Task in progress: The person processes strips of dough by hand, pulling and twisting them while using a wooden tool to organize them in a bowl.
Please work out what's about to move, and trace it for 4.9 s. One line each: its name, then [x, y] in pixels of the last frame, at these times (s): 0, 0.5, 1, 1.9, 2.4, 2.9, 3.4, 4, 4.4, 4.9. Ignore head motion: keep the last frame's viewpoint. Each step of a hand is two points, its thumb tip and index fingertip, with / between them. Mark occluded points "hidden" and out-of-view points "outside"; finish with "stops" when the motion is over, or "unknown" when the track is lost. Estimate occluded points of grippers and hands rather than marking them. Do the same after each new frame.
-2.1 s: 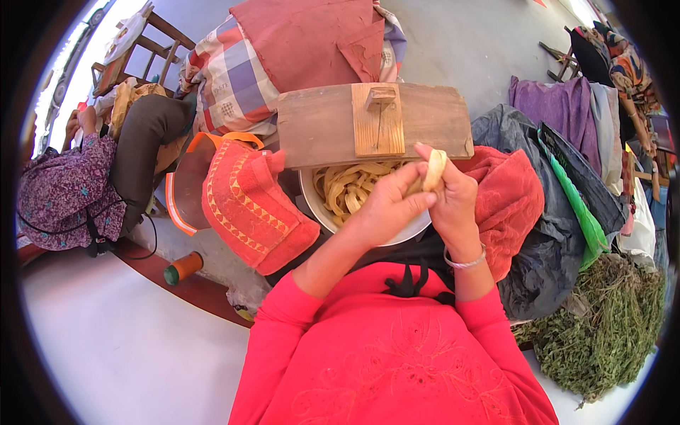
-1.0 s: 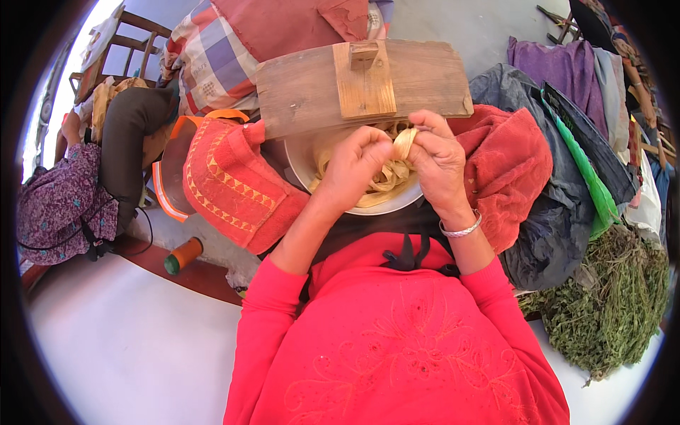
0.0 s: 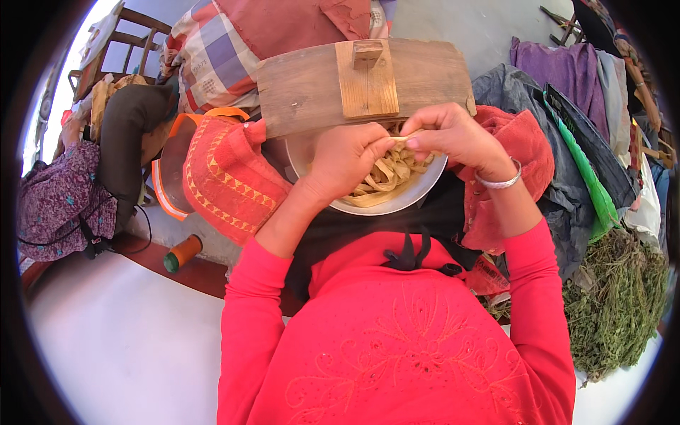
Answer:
long pale yellow dough strip: [397, 140] [369, 94] [386, 162] [423, 125] [412, 150] [407, 156] [409, 142] [396, 168] [404, 160] [376, 96]
left hand: [389, 143]/[379, 146] [348, 94]/[351, 96] [383, 129]/[387, 133] [430, 148]/[439, 125] [409, 177]/[409, 183] [393, 157]/[404, 143] [410, 142]/[407, 129] [374, 159]/[375, 168] [387, 165]/[390, 165] [348, 95]/[354, 97]
right hand: [407, 139]/[404, 139] [395, 93]/[392, 93] [380, 123]/[386, 115] [420, 121]/[415, 100] [418, 139]/[408, 130] [402, 155]/[398, 155] [411, 148]/[409, 144] [456, 120]/[448, 110] [430, 160]/[438, 164] [410, 96]/[418, 107]

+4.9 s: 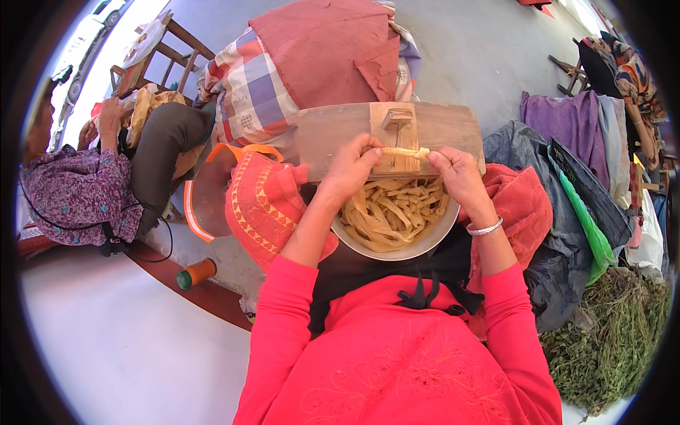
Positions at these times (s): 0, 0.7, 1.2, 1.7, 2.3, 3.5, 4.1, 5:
long pale yellow dough strip: [402, 153] [412, 234] [427, 212] [443, 187] [425, 206] [422, 196] [418, 200] [396, 159]
left hand: [378, 151]/[382, 152] [422, 197]/[422, 201] [486, 311]/[483, 296] [444, 207]/[454, 189] [416, 213]/[422, 195] [407, 204]/[406, 197] [409, 196]/[409, 204] [380, 151]/[380, 151]
right hand: [431, 155]/[436, 165] [411, 194]/[422, 181] [442, 297]/[460, 289] [438, 185]/[438, 164] [421, 202]/[410, 207] [440, 191]/[444, 184] [429, 200]/[424, 184] [415, 160]/[415, 158]

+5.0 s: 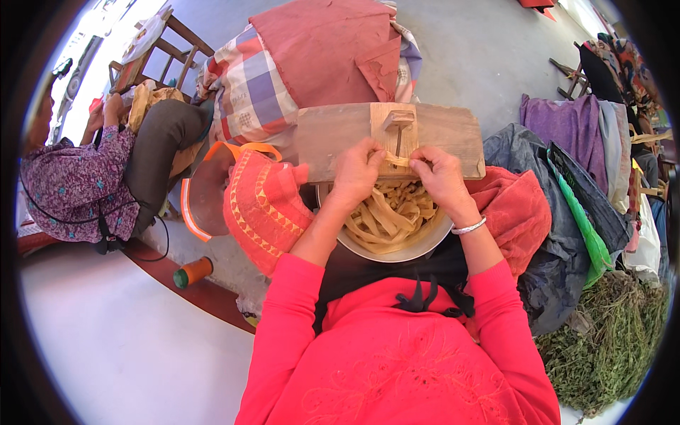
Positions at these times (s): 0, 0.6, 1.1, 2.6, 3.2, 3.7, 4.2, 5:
long pale yellow dough strip: [396, 160] [423, 240] [381, 265] [419, 211] [405, 214] [420, 201] [399, 154] [406, 208]
left hand: [380, 152]/[380, 152] [430, 207]/[435, 217] [444, 367]/[417, 329] [419, 222]/[423, 201] [388, 218]/[386, 214] [403, 200]/[403, 201] [379, 152]/[381, 151] [405, 211]/[404, 219]
right hand: [415, 162]/[415, 159] [426, 182]/[441, 193] [401, 338]/[432, 324] [416, 209]/[408, 211] [425, 210]/[427, 193] [436, 202]/[431, 200] [421, 156]/[416, 153] [426, 212]/[431, 213]

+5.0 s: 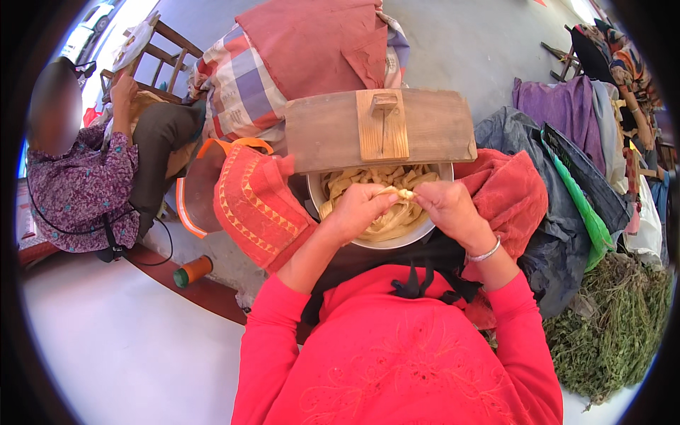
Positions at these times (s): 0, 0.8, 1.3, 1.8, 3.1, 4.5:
long pale yellow dough strip: [397, 193] [415, 203] [431, 178] [413, 186] [409, 187] [390, 183]
left hand: [396, 196]/[396, 205] [422, 217]/[420, 224] [416, 190]/[428, 192] [410, 201]/[409, 202] [394, 199]/[391, 195] [403, 197]/[405, 194]
right hand: [418, 197]/[423, 197] [411, 178]/[425, 184] [420, 169]/[408, 160] [417, 185]/[420, 179] [422, 170]/[417, 159] [406, 204]/[413, 203]

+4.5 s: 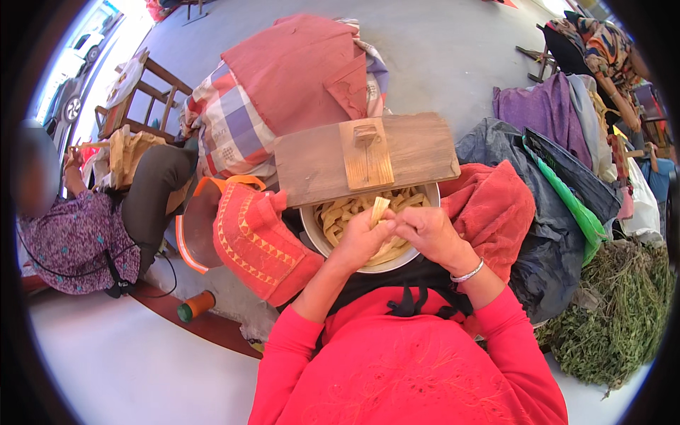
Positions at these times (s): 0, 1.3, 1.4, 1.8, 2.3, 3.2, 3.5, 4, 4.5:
long pale yellow dough strip: [378, 210] [402, 199] [400, 206] [405, 219] [398, 210] [391, 208] [372, 173] [365, 188] [389, 240]
left hand: [391, 222]/[394, 219] [405, 222]/[412, 208] [400, 222]/[404, 212] [405, 226]/[403, 205] [391, 219]/[392, 217] [381, 212]/[378, 207] [356, 178]/[353, 173] [355, 192]/[353, 190] [375, 198]/[378, 209]
right hand: [395, 229]/[402, 227] [402, 199]/[397, 184] [403, 203]/[402, 194] [403, 218]/[392, 211] [403, 208]/[401, 203] [403, 203]/[398, 202] [392, 170]/[391, 170] [385, 180]/[386, 176] [385, 245]/[373, 254]

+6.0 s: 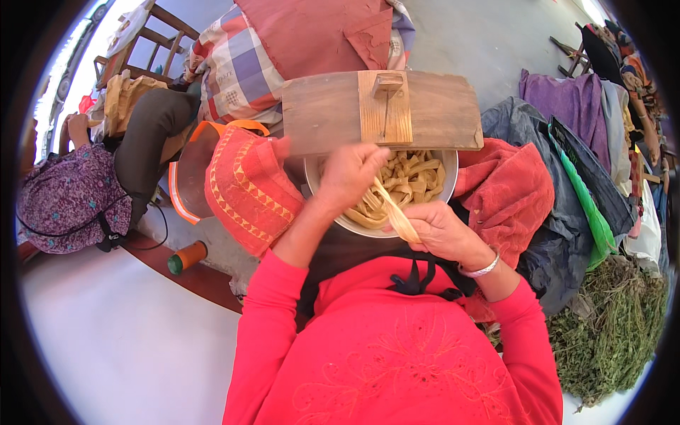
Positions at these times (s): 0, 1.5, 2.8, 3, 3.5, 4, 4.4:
long pale yellow dough strip: [394, 212] [422, 172] [377, 188] [380, 177] [397, 189] [413, 181] [404, 178]
left hand: [385, 151]/[378, 166] [420, 177]/[413, 174] [371, 177]/[385, 182] [379, 172]/[388, 179] [389, 195]/[385, 190] [407, 186]/[404, 180] [399, 179]/[400, 173]
right hand: [399, 219]/[390, 238] [422, 181]/[417, 175] [403, 226]/[387, 215] [395, 224]/[384, 212] [397, 208]/[396, 198] [426, 166]/[418, 159] [404, 184]/[395, 177]

